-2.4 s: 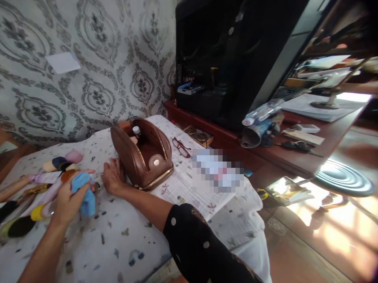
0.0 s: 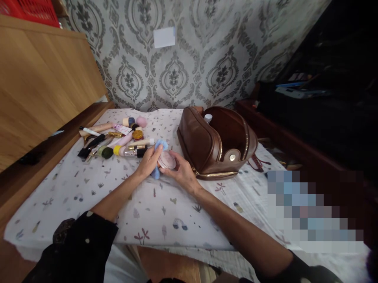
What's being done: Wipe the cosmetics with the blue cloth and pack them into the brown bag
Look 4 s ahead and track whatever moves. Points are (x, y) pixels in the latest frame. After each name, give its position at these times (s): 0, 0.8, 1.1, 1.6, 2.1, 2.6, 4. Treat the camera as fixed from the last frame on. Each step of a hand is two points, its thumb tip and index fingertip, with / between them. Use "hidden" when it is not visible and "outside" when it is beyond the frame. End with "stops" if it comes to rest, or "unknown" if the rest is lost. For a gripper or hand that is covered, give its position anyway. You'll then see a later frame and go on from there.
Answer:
blue cloth: (159, 151) (163, 150) (163, 149) (168, 152) (166, 153) (159, 154) (172, 162)
round pink jar: (167, 160) (171, 154) (171, 155) (174, 159) (172, 163) (166, 169) hidden
left hand: (163, 144)/(165, 152) (176, 167)/(166, 147) (174, 165)/(167, 148) (174, 163)/(174, 149) (165, 158)/(169, 143) (164, 148)/(158, 148) (173, 163)/(181, 163)
right hand: (159, 169)/(167, 150) (171, 155)/(166, 157) (179, 148)/(166, 154) (178, 148)/(166, 154) (176, 146)/(167, 158) (169, 150)/(161, 163) (177, 147)/(173, 148)

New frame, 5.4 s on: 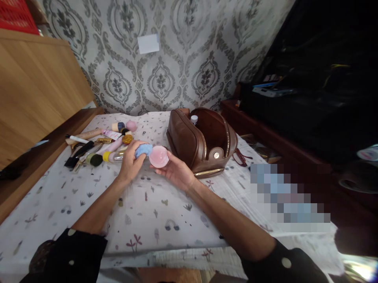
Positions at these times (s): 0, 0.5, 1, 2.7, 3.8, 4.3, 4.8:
blue cloth: (144, 150) (143, 149) (143, 149) (152, 159) (156, 164) stops
left hand: (143, 153)/(149, 146) (142, 153)/(150, 144) (143, 151)/(149, 145) (155, 161)/(157, 155) (157, 165)/(160, 160) stops
right hand: (164, 150)/(157, 151) (160, 157)/(155, 152) (166, 149)/(158, 149) (195, 133)/(193, 127) (188, 138)/(189, 134) (188, 135)/(196, 131) unknown

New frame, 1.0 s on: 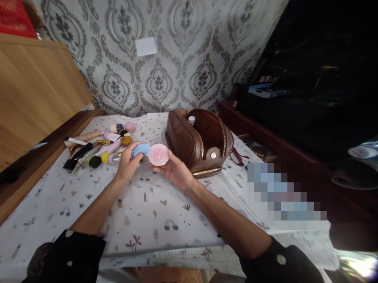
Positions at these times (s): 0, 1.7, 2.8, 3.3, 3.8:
blue cloth: (141, 150) (151, 160) (154, 165) stops
left hand: (142, 153)/(147, 146) (154, 162)/(155, 156) (156, 166)/(158, 161) stops
right hand: (164, 150)/(157, 150) (192, 133)/(191, 128) (186, 139)/(187, 135) (186, 136)/(194, 131) unknown

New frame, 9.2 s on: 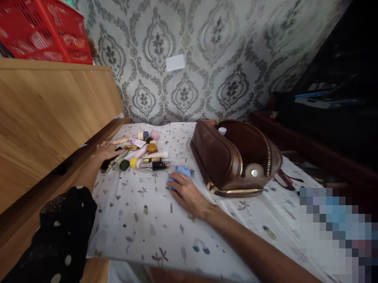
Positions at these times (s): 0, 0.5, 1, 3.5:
left hand: (125, 150)/(118, 145) (123, 151)/(118, 149) (115, 151)/(115, 147) (125, 154)/(120, 146)

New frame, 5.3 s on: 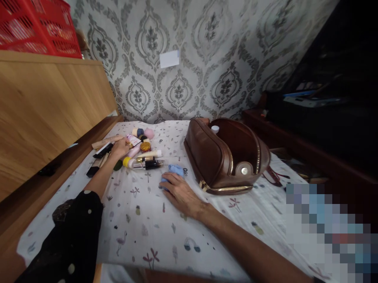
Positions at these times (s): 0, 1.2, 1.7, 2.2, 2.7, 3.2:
beige jar with dark blue lid: (138, 132) (142, 124) (161, 135) stops
right hand: (164, 190)/(159, 187) (163, 191)/(162, 188) (163, 192)/(164, 190) (162, 192)/(161, 188) (162, 189)/(164, 188) (159, 192)/(162, 194)

